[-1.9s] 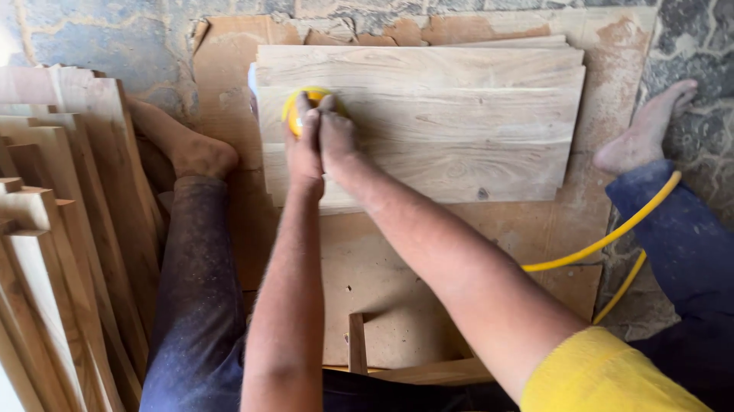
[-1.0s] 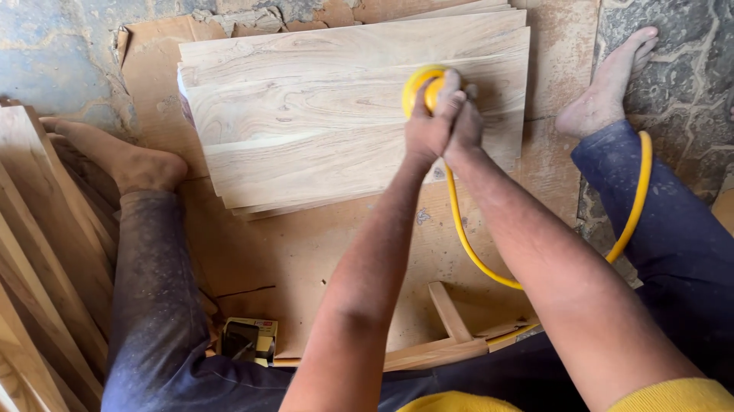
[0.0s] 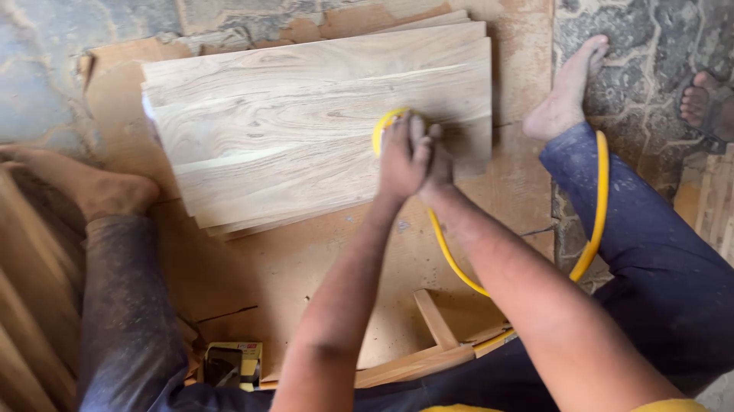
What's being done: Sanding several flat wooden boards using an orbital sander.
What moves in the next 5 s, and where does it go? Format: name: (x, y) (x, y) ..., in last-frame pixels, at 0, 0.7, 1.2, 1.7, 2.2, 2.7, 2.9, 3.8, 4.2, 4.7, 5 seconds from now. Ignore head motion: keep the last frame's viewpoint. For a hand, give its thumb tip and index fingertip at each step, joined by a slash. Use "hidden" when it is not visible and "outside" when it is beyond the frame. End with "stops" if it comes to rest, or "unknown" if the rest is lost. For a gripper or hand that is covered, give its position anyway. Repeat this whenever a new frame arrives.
yellow orbital sander: (399, 135) (224, 146) (195, 180) (310, 175) (493, 175) (420, 233) (433, 229) (416, 74) (478, 10) (426, 25) (359, 23)
flat wooden board with a dark knot: (321, 126) (321, 126) (321, 126) (321, 126) (359, 132) (361, 135) (398, 126) (362, 122) stops
left hand: (426, 139)/(402, 110) (216, 148)/(219, 143) (175, 185)/(178, 178) (310, 177)/(311, 171) (360, 82)/(357, 45) (406, 72)/(387, 66) (420, 189)/(424, 169) (451, 65)/(422, 45) outside (459, 9)/outside (366, 18)/outside
right hand: (409, 134)/(418, 124) (230, 167)/(238, 162) (207, 200)/(209, 190) (309, 191)/(319, 183) (479, 191)/(506, 159) (427, 255)/(426, 221) (437, 257)/(439, 221) (416, 85)/(419, 69) (501, 35)/(500, 17) (453, 50)/(461, 33) (346, 40)/(355, 20)

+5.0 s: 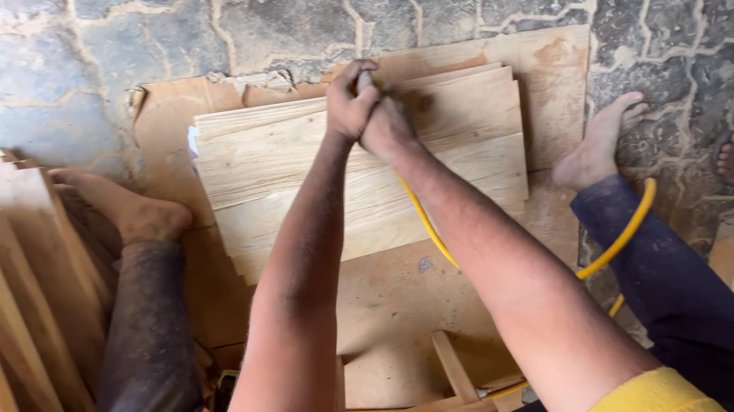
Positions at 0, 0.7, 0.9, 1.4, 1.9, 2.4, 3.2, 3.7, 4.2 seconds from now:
yellow orbital sander: (366, 92) (188, 141) (175, 151) (222, 159) (376, 128) (496, 117) (356, 147) (228, 184) (218, 207)
left hand: (373, 88)/(373, 67) (170, 136)/(176, 121) (150, 148)/(154, 133) (209, 157)/(213, 144) (390, 122)/(384, 103) (540, 117)/(539, 90) (363, 149)/(361, 129) (223, 194)/(221, 172) (202, 214)/(201, 195)
right hand: (352, 107)/(362, 87) (182, 161)/(188, 150) (165, 175)/(177, 157) (215, 182)/(224, 173) (362, 145)/(372, 121) (492, 134)/(512, 113) (340, 166)/(350, 136) (227, 207)/(234, 205) (218, 226)/(225, 221)

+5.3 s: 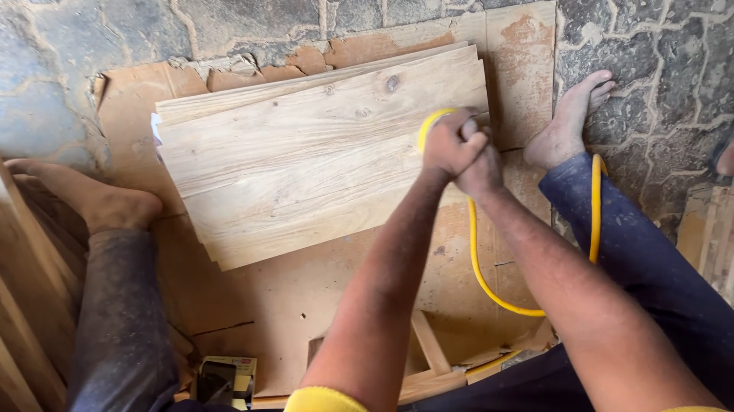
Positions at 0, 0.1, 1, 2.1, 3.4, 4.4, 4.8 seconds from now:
yellow orbital sander: (445, 133) (460, 129) (321, 179) (258, 216) (487, 116) (487, 115) (444, 175)
left hand: (482, 133)/(475, 111) (500, 132)/(494, 109) (337, 185)/(336, 167) (252, 222)/(250, 205) (532, 122)/(514, 90) (528, 125)/(520, 92) (478, 180)/(478, 161)
right hand: (445, 144)/(461, 131) (460, 145)/(476, 128) (319, 193)/(327, 178) (254, 235)/(262, 231) (483, 132)/(504, 101) (488, 134)/(501, 107) (441, 190)/(457, 172)

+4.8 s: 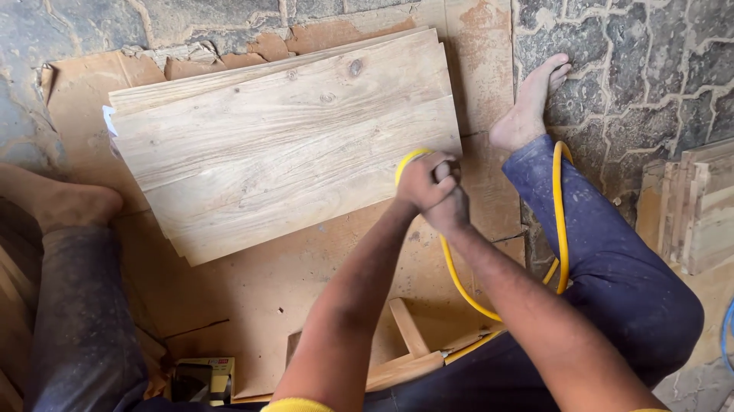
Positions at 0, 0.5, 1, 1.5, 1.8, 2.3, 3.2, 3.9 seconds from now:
yellow orbital sander: (420, 173) (342, 200) (275, 220) (205, 253) (168, 247) (150, 156) (306, 85) (423, 65)
left hand: (451, 176)/(452, 158) (359, 208)/(357, 193) (279, 229)/(277, 208) (188, 265)/(185, 248) (144, 256)/(146, 240) (123, 155)/(130, 143) (297, 74)/(304, 61) (248, 213)/(203, 199)
right hand: (419, 188)/(433, 170) (343, 216)/(352, 203) (272, 239)/(271, 213) (211, 272)/(211, 257) (175, 265)/(178, 257) (159, 177)/(163, 161) (297, 99)/(319, 84) (415, 78)/(446, 39)

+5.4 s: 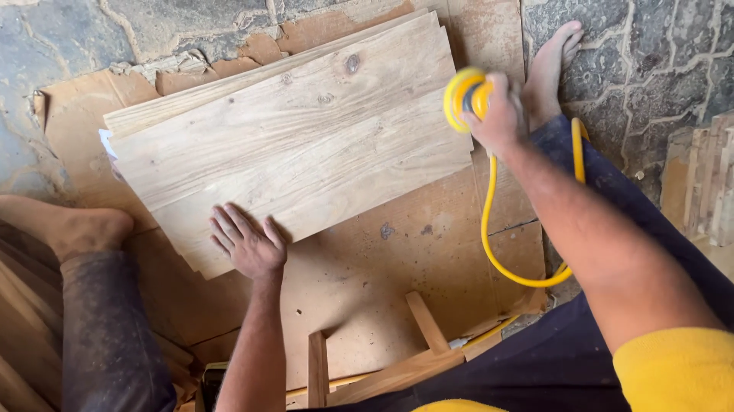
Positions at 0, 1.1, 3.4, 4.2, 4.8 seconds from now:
yellow orbital sander: (470, 100) (375, 98) (412, 250) (442, 79) (366, 52)
left hand: (266, 217)/(224, 206) (227, 210)/(177, 218) unknown
right hand: (463, 116)/(492, 78) (375, 119)/(388, 74) (412, 271)/(418, 234) (432, 90)/(465, 50) (371, 31)/(383, 37)

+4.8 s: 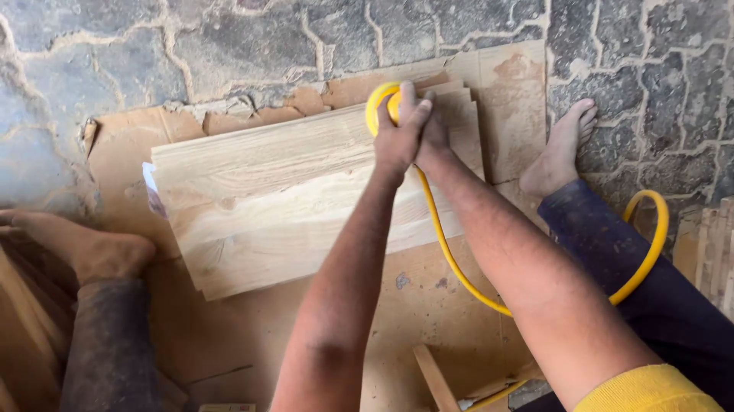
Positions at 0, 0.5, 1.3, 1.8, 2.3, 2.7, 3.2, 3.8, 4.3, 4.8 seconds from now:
yellow orbital sander: (391, 110) (279, 123) (154, 182) (225, 180) (349, 152) (438, 131) (478, 143) (336, 168) (207, 210) (216, 222)
left hand: (426, 105)/(385, 97) (293, 118)/(275, 112) (143, 185)/(140, 176) (223, 184)/(216, 171) (367, 153)/(346, 140) (470, 132)/(437, 119) (516, 150)/(482, 130) (339, 169)/(338, 162) (191, 213)/(198, 208) (200, 224)/(207, 220)
right hand: (398, 93)/(406, 97) (280, 104)/(298, 116) (125, 184)/(162, 179) (208, 171)/(243, 174) (351, 134)/(372, 142) (452, 115)/(453, 126) (459, 199)/(458, 157) (323, 192)/(331, 166) (198, 228)/(211, 212) (214, 237)/(224, 227)

